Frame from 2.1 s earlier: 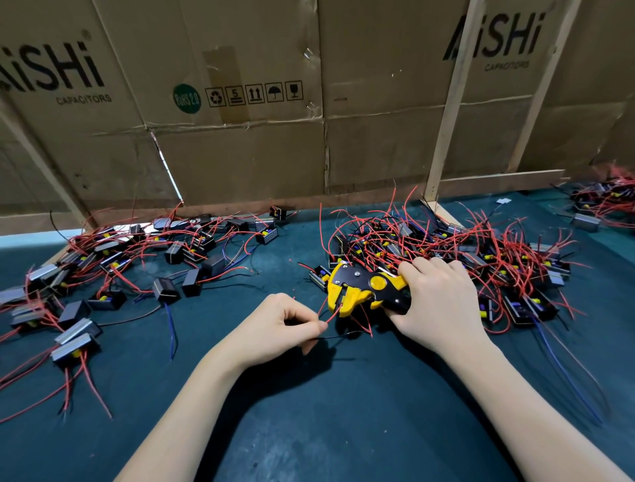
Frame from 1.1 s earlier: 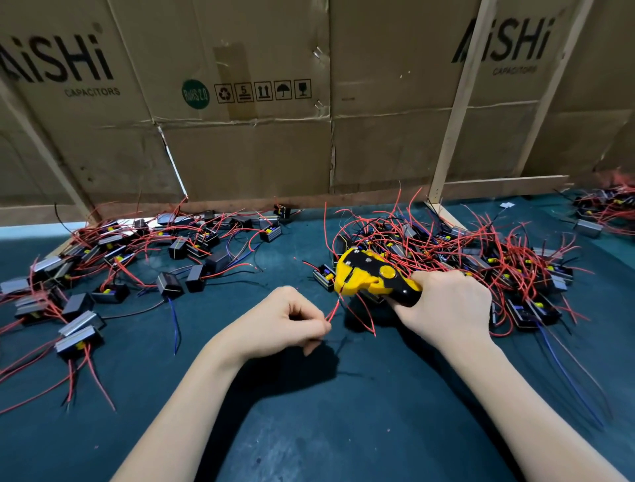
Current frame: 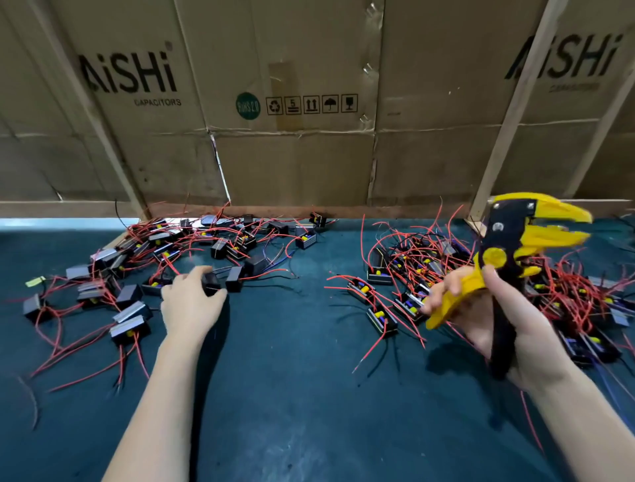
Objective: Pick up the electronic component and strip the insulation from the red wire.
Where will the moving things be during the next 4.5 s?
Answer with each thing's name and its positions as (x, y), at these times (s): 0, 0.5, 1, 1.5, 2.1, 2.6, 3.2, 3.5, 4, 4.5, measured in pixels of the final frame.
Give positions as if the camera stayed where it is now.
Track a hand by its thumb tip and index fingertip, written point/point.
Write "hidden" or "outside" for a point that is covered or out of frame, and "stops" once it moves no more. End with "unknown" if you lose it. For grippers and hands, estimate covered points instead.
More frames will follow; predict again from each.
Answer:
yellow and black wire stripper: (496, 266) (445, 282) (465, 278) (454, 282) (440, 281) (434, 286) (424, 290) (415, 295) stops
black component with red wires: (382, 320) (391, 304) (394, 327) (392, 321) hidden hidden hidden hidden hidden hidden
black component with red and blue wires: (209, 284) (216, 248) (329, 287) (313, 320) (324, 307) (325, 309) hidden hidden hidden hidden
left hand: (220, 293)/(208, 273) (233, 236)/(227, 239) (325, 260)/(340, 296) (278, 295)/(280, 318) (333, 313)/(342, 297) (348, 309)/(348, 311) (360, 300)/(363, 314) (363, 305)/(362, 319) (361, 310)/(359, 325) (361, 310)/(359, 327)
right hand: (474, 267)/(453, 298) (430, 287)/(410, 317) (449, 277)/(426, 314) (434, 282)/(415, 320) (412, 281)/(405, 303) (407, 311)/(398, 318) (416, 310)/(450, 313) (412, 320)/(449, 310) (422, 328)/(456, 319) (416, 323)/(452, 324)

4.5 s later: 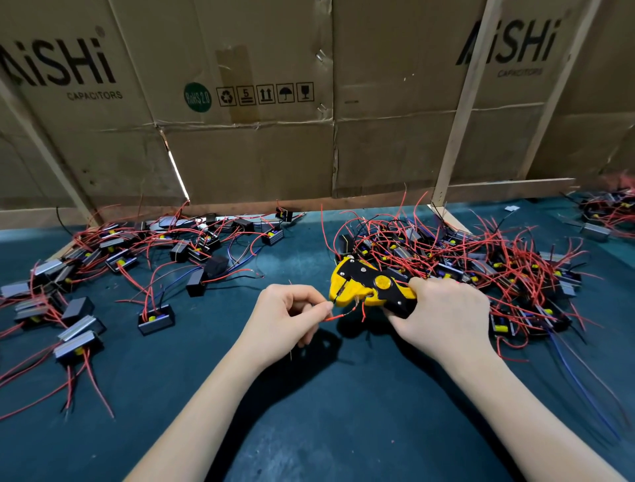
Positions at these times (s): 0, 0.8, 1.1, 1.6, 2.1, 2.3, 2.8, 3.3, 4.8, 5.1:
yellow and black wire stripper: (379, 287) (381, 282) (380, 285) (379, 285) (404, 271) (401, 273) (381, 276) (377, 278) (443, 264) (380, 291)
left hand: (327, 304)/(325, 321) (329, 301)/(327, 318) (329, 303)/(327, 319) (330, 303)/(330, 321) (306, 290)/(314, 292) (314, 290)/(319, 300) (328, 295)/(326, 308) (324, 294)/(324, 308) (254, 272)/(266, 252) (196, 278)/(191, 251)
right hand: (383, 311)/(416, 309) (387, 309)/(419, 291) (387, 315)/(419, 303) (376, 303)/(414, 306) (402, 295)/(438, 288) (405, 298)/(439, 288) (387, 304)/(420, 287) (380, 305)/(414, 292) (426, 278)/(417, 310) (371, 312)/(377, 333)

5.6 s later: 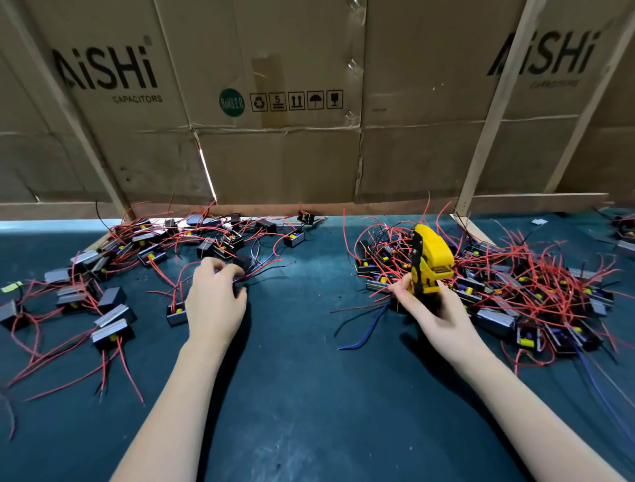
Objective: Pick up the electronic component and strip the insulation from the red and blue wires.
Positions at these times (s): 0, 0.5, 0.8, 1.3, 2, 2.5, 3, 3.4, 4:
yellow and black wire stripper: (429, 270) (417, 289) (411, 294) (441, 280) (391, 306) (374, 299) (418, 260) (412, 269) (402, 274)
black component with red and blue wires: (236, 285) (268, 286) (290, 287) (333, 332) hidden hidden (312, 312) hidden hidden
left hand: (239, 290)/(239, 275) (261, 277)/(261, 276) (310, 279)/(311, 279) (352, 297)/(354, 311) (377, 302)/(370, 304) (350, 294)/(350, 304) (319, 269)/(328, 287) (335, 278)/(344, 309) (340, 286)/(345, 319)
right hand: (398, 291)/(396, 295) (389, 315)/(384, 321) (382, 317)/(393, 328) (439, 299)/(462, 284) (394, 326)/(414, 298) (414, 333)/(409, 271) (406, 291)/(426, 272) (412, 290)/(443, 280) (403, 300)/(442, 281)

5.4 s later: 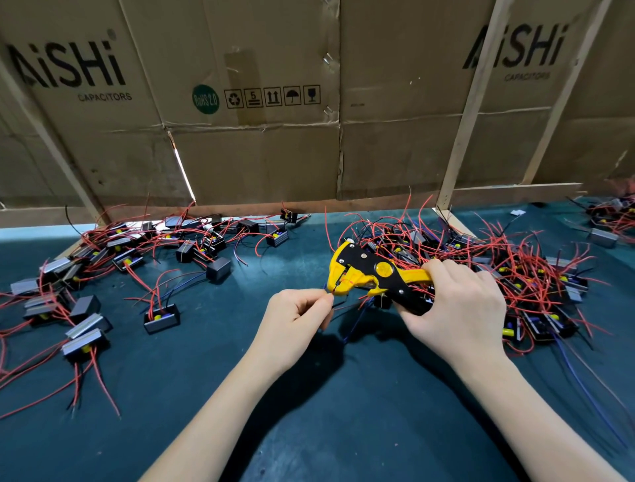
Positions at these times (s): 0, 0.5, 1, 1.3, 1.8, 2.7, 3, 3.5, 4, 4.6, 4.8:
yellow and black wire stripper: (382, 273) (380, 275) (381, 277) (399, 271) (387, 275) (383, 277) (411, 259) (413, 258) (356, 288) (442, 258) (448, 246)
black component with red and blue wires: hidden hidden hidden hidden hidden hidden hidden (315, 332) (313, 327) (345, 294) (345, 294)
black component with red wires and yellow part: (162, 318) (162, 318) (162, 318) (162, 318) (162, 318) (162, 318) (162, 318) (204, 307) (237, 298) (307, 318) (307, 318)
left hand: (328, 296)/(318, 331) (328, 297)/(318, 329) (329, 295)/(320, 331) (316, 285)/(316, 317) (325, 290)/(321, 315) (328, 292)/(320, 319) (330, 297)/(332, 288) (205, 277)/(183, 266) (250, 305)/(246, 287) (310, 302)/(304, 293) (315, 302)/(312, 304)
right hand: (398, 291)/(430, 282) (395, 295)/(426, 284) (394, 296)/(429, 303) (407, 295)/(446, 275) (393, 296)/(430, 278) (396, 301)/(431, 307) (411, 285)/(453, 268) (395, 285)/(415, 275) (354, 314)/(326, 339) (426, 252)/(396, 273) (410, 268)/(401, 280)

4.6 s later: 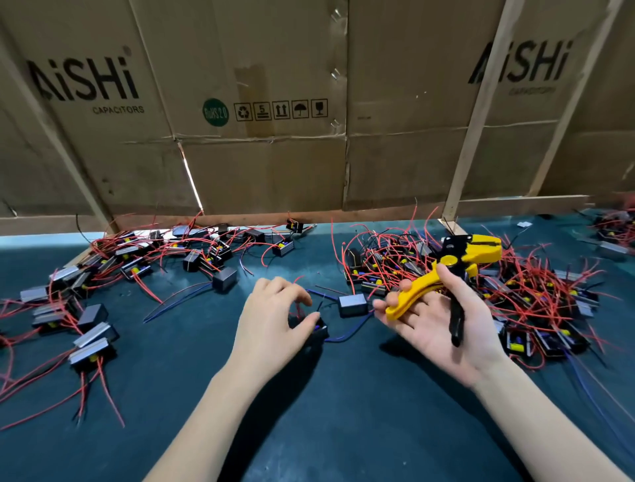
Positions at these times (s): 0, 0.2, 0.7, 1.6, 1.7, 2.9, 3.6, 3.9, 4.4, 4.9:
yellow and black wire stripper: (450, 271) (456, 260) (408, 277) (391, 286) (391, 286) (390, 287) (396, 286) (387, 295) (390, 297) (395, 295)
black component with red wires and yellow part: (314, 331) (314, 331) (321, 326) (323, 331) (323, 331) (333, 332) (333, 342) (331, 348) (351, 358) (355, 358)
left hand: (316, 313)/(310, 304) (322, 314)/(319, 315) (330, 306)/(334, 311) (335, 308)/(332, 318) (334, 308)/(332, 320) (338, 309)/(323, 300) (340, 324)/(324, 329) (343, 333)/(328, 333) (345, 342)/(343, 333) (359, 346)/(350, 340)
right hand: (434, 265)/(404, 286) (418, 282)/(408, 293) (410, 311)/(440, 290) (395, 311)/(434, 304) (395, 311)/(434, 302) (400, 323)/(435, 326) (399, 312)/(435, 295) (396, 323)/(428, 308) (399, 327)/(429, 310) (402, 324)/(430, 307)

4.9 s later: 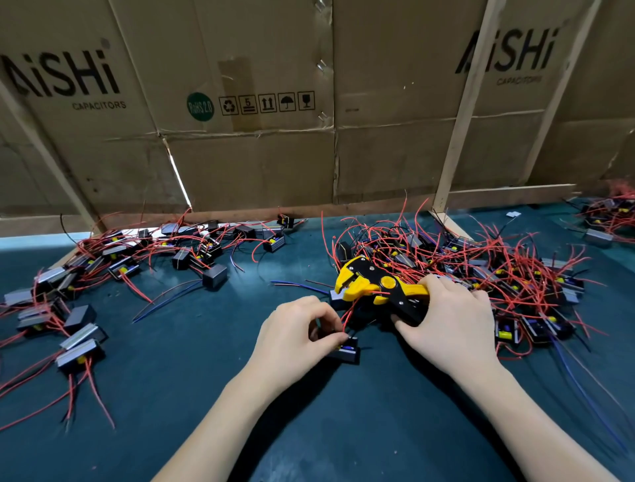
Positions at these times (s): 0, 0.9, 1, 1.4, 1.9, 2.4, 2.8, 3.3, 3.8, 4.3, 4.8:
yellow and black wire stripper: (385, 287) (388, 282) (387, 283) (376, 289) (374, 288) (401, 272) (402, 270) (400, 271) (398, 273) stops
black component with red wires and yellow part: (344, 351) (323, 324) (326, 328) (328, 335) (322, 336) hidden hidden hidden hidden hidden hidden
grey-sided component with red wires: (82, 336) (82, 336) (82, 336) (82, 336) (82, 336) (82, 336) (164, 317) (266, 294) (302, 334) (295, 345) hidden
left hand: (349, 338)/(341, 333) (322, 303)/(324, 308) (325, 304)/(327, 310) (326, 307)/(328, 316) (327, 310)/(327, 322) (289, 293)/(284, 246) (111, 335)/(88, 323) (268, 316)/(279, 291) (302, 324)/(299, 318) (301, 327)/(296, 331) (314, 321)/(288, 328)
right hand: (393, 316)/(420, 298) (396, 314)/(419, 294) (394, 316)/(420, 294) (391, 320)/(418, 298) (388, 302)/(422, 304) (405, 299)/(438, 276) (404, 298)/(436, 274) (401, 298)/(434, 275) (401, 299)/(433, 276) (401, 301)/(431, 278) (400, 303)/(430, 281)

